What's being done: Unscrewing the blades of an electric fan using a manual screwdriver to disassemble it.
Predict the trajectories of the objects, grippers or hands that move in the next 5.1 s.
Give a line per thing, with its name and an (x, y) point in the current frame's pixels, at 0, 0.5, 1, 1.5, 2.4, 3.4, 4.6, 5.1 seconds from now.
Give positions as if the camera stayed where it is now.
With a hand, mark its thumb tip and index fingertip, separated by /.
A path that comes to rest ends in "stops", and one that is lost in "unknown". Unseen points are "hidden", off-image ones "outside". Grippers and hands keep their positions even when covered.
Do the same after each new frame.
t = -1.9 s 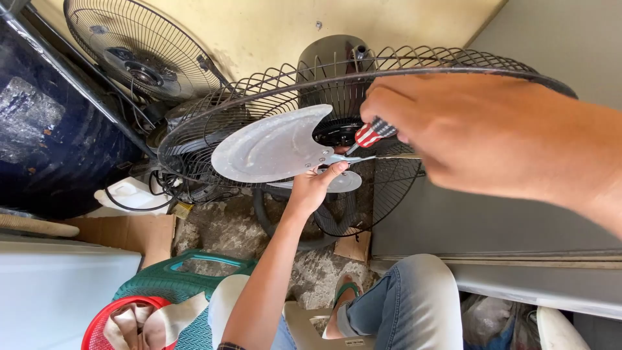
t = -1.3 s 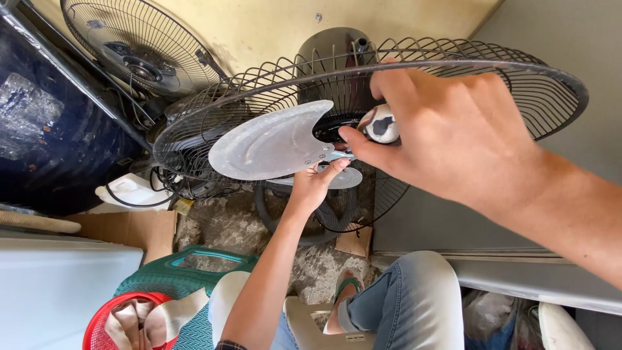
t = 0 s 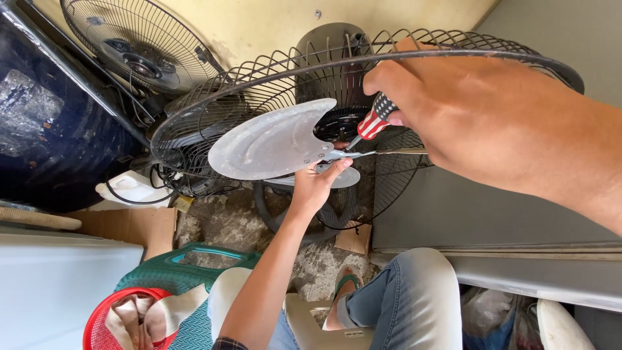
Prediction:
three-blade metal fan propeller: (326, 156) (326, 159) (334, 177) (317, 207) (309, 260) (289, 241) (317, 281) (325, 279)
stars-and-stripes screwdriver: (373, 123) (370, 130) (376, 157) (357, 185) (373, 271) (404, 296) (319, 339) (324, 340)
left hand: (347, 162)/(346, 158) (346, 166)/(346, 162) (349, 185)/(352, 181) (331, 205)/(329, 198) (296, 248)/(308, 239) (301, 246)/(299, 233) (314, 300)/(311, 307) (324, 304)/(326, 281)
right hand: (436, 106)/(391, 94) (395, 129)/(373, 113) (378, 154)/(411, 131) (381, 154)/(400, 168) (387, 289)/(404, 282) (403, 319)/(398, 315) outside/(325, 332) (347, 305)/(350, 306)

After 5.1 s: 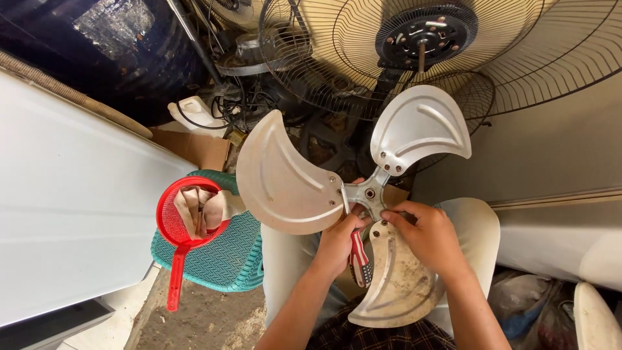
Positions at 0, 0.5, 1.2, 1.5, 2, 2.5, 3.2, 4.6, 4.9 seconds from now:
three-blade metal fan propeller: (369, 194) (347, 197) (338, 206) (358, 228) (370, 235) (355, 216) (357, 221) (393, 230) (411, 234)
stars-and-stripes screwdriver: (358, 248) (358, 248) (483, 236) (497, 199) (472, 156) (467, 139) (410, 232) (448, 227) (450, 223)
left hand: (364, 215)/(368, 201) (356, 230)/(345, 237) (360, 242)/(330, 204) (333, 239)/(336, 214) (368, 259)/(383, 199) (354, 200)/(357, 185) (366, 211)/(363, 186) (388, 214)/(385, 201) (421, 253)/(402, 215)
right hand: (388, 216)/(389, 220) (358, 255)/(365, 248) (446, 244)/(467, 243) (464, 211)/(486, 206) (446, 174)/(465, 166) (458, 148)/(475, 145) (410, 244)/(405, 236) (450, 238)/(445, 236) (449, 235)/(442, 226)

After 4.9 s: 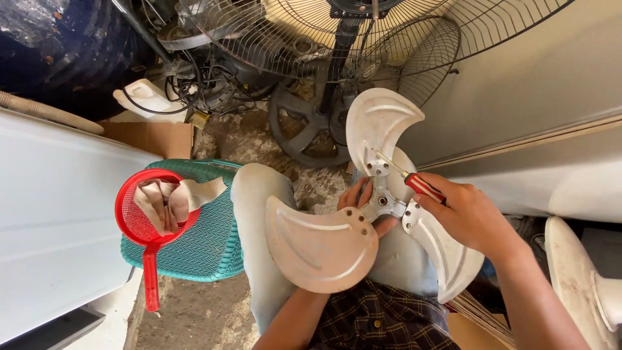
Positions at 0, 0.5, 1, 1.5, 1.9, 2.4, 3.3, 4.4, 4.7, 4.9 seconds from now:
stars-and-stripes screwdriver: (418, 184) (422, 191) (423, 196) (416, 204) (427, 199) (439, 179) (423, 173) (423, 163) (420, 155) (430, 154)
left hand: (394, 218)/(371, 182) outside (376, 159)/(372, 157) (373, 167)/(377, 159) (373, 169)/(375, 160) (374, 168)/(372, 160) (374, 168)/(373, 160) stops
right hand: (418, 196)/(411, 188) (417, 204)/(419, 185) (423, 212)/(420, 187) (419, 216)/(413, 192) (436, 217)/(436, 196) (451, 194)/(476, 184) (430, 193)/(448, 181) (468, 161)/(462, 169) (469, 151)/(463, 159) (465, 152)/(444, 130)

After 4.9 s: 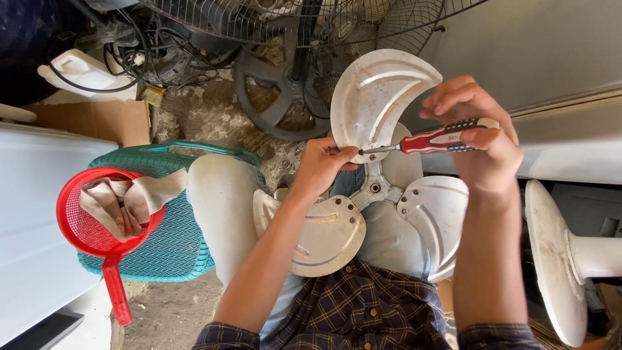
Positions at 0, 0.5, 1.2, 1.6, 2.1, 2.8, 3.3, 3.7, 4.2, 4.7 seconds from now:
stars-and-stripes screwdriver: (426, 142) (423, 148) (409, 157) (417, 151) (417, 159) (421, 160) (425, 169) (426, 164) stops
right hand: (467, 140)/(441, 113) (463, 162)/(456, 132) (469, 169)/(425, 146) (430, 165)/(449, 126) (481, 173)/(444, 145) (450, 159)/(455, 134) (452, 170)/(491, 134) (453, 157)/(498, 121) (460, 154)/(492, 115) (453, 152)/(491, 108)

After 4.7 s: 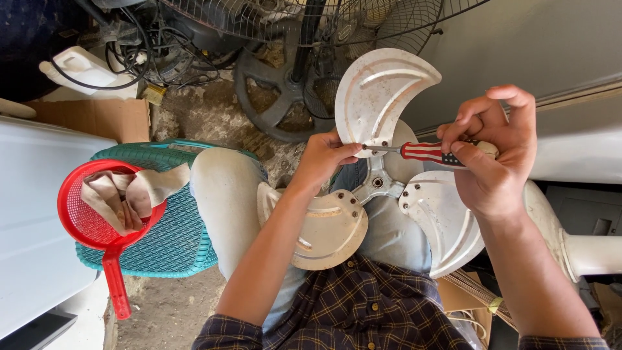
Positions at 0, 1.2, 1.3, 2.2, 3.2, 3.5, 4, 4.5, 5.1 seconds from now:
stars-and-stripes screwdriver: (424, 152) (425, 145) (426, 145) (436, 147) (405, 157) (404, 155) (403, 155) (404, 157) (414, 152)
beige cloth rag: (126, 196) (126, 196) (126, 196) (126, 196) (126, 196) (131, 193) (138, 203) (147, 202) (117, 212)
left hand: (361, 147)/(362, 140) (359, 146)/(362, 137) (360, 147)/(362, 138) (370, 150)/(368, 146) (104, 157)/(107, 152) (140, 183)/(138, 179) (120, 175)/(130, 173) (123, 199)/(128, 184) (172, 180)/(177, 168)
right hand: (454, 143)/(491, 98) (457, 166)/(465, 131) (451, 155)/(470, 128) (478, 163)/(472, 133) (441, 164)/(438, 147) (439, 163)/(437, 147) (438, 162)/(436, 145) (439, 164)/(437, 147) (451, 161)/(451, 144)

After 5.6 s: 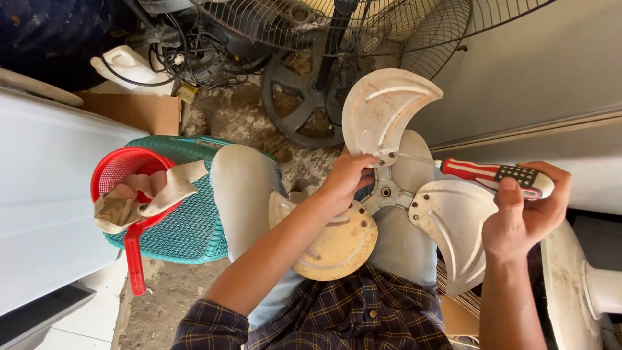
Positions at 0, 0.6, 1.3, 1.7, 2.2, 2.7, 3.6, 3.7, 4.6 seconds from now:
stars-and-stripes screwdriver: (469, 171) (436, 177) (424, 172) (409, 169) (413, 167) (416, 161) (419, 157) stops
left hand: (378, 158)/(376, 150) (376, 161)/(377, 150) (374, 167)/(376, 155) (373, 170)/(375, 161) stops
right hand: (512, 179)/(523, 172) (452, 186)/(478, 171) (435, 183)/(459, 160) (439, 181)/(426, 172) (421, 181)/(425, 140) (425, 159)/(434, 127) (447, 163)/(441, 117) (429, 159)/(446, 123) (427, 161)/(433, 125)

